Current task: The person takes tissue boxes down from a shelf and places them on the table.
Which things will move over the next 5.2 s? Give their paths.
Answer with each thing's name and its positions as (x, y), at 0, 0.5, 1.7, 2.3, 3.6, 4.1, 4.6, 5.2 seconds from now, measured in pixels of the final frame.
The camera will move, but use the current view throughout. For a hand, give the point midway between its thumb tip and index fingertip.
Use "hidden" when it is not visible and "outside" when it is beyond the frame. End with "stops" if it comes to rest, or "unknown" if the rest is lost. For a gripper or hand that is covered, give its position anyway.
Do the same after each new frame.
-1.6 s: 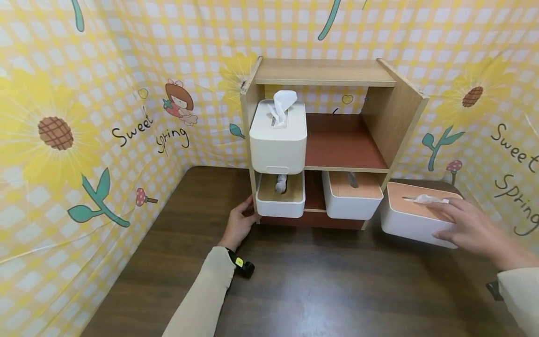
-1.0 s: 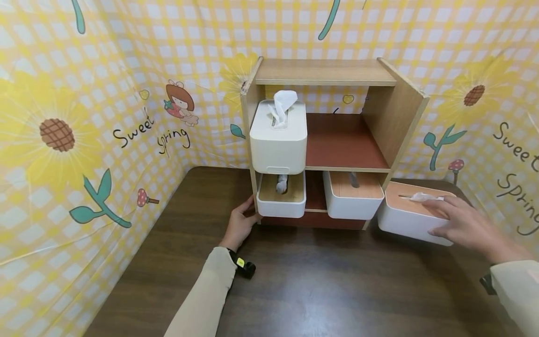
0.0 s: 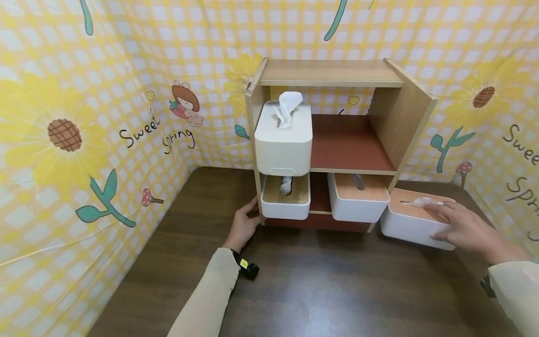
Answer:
white tissue box with wooden lid: (420, 217) (420, 214) (417, 209) (416, 205) stops
right hand: (414, 221) (414, 218) (414, 214) (412, 211) stops

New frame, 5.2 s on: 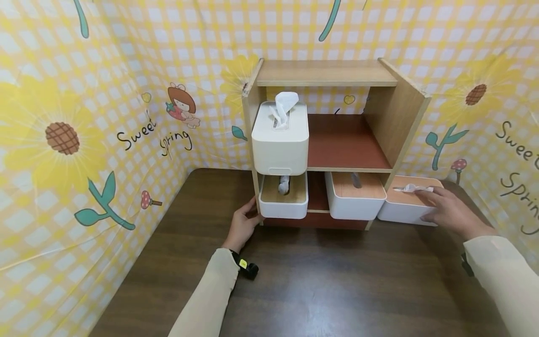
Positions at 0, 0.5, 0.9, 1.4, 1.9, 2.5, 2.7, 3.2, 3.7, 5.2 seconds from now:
right hand: (406, 205) (408, 205) (408, 206) (409, 204) (410, 207) (406, 210) (404, 209) (399, 207) (390, 204) (369, 202)

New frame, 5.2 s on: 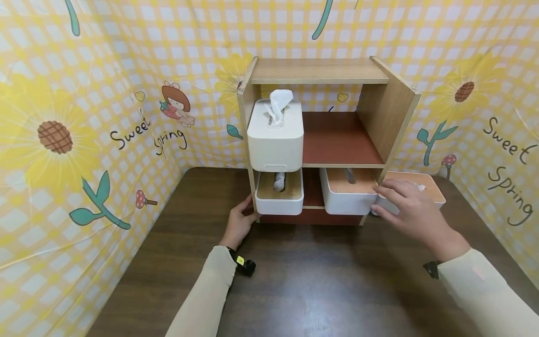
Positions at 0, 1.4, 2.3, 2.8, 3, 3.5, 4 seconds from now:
right hand: (362, 197) (329, 191) (320, 190) (319, 189) (318, 190) (320, 188) (323, 190)

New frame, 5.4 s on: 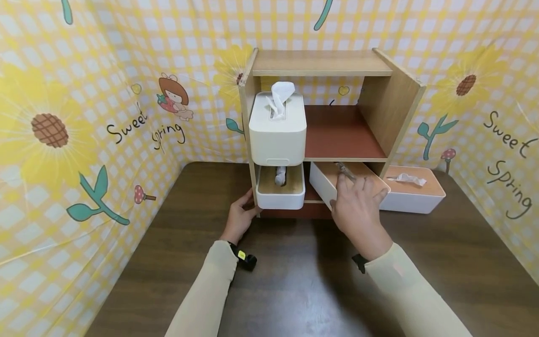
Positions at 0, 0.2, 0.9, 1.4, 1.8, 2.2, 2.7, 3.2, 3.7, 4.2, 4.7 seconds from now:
white tissue box with wooden lid: (349, 187) (350, 188) (354, 192) (355, 196) (356, 197) (358, 199) (361, 200) (364, 203) (367, 205) (370, 209) (375, 213)
right hand: (327, 189) (327, 191) (336, 201) (340, 204) (341, 209) (342, 210) (350, 213) (355, 216) (359, 219) (362, 223) (370, 229)

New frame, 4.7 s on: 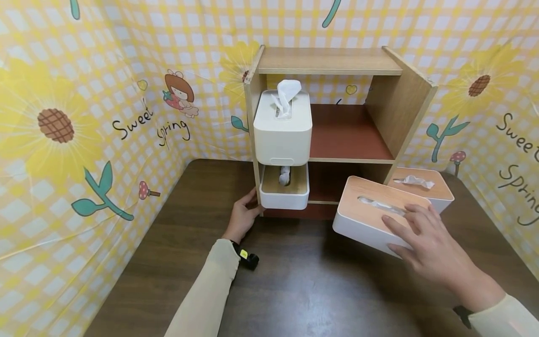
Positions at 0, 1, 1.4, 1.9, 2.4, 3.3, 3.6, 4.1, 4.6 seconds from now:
white tissue box with wooden lid: (381, 216) (390, 224) (393, 227) (397, 231) (401, 235) (407, 239) (408, 241) stops
right hand: (375, 232) (386, 239) (389, 242) (393, 245) (397, 247) (402, 251) (403, 253) (404, 255) (407, 255)

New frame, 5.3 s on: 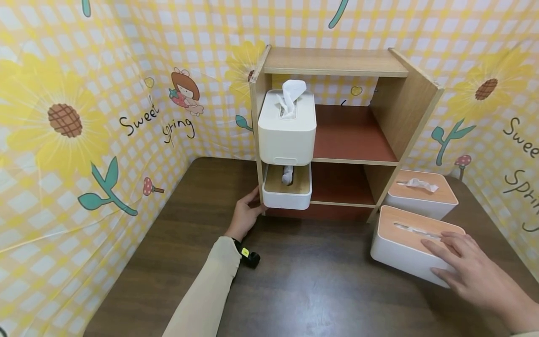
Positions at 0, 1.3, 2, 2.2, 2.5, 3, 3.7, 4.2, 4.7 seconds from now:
white tissue box with wooden lid: (418, 244) (424, 242) (426, 241) (428, 241) (429, 241) (431, 241) stops
right hand: (415, 255) (428, 253) (432, 251) (433, 251) (434, 250) (439, 250) (434, 249) (438, 251) (439, 251)

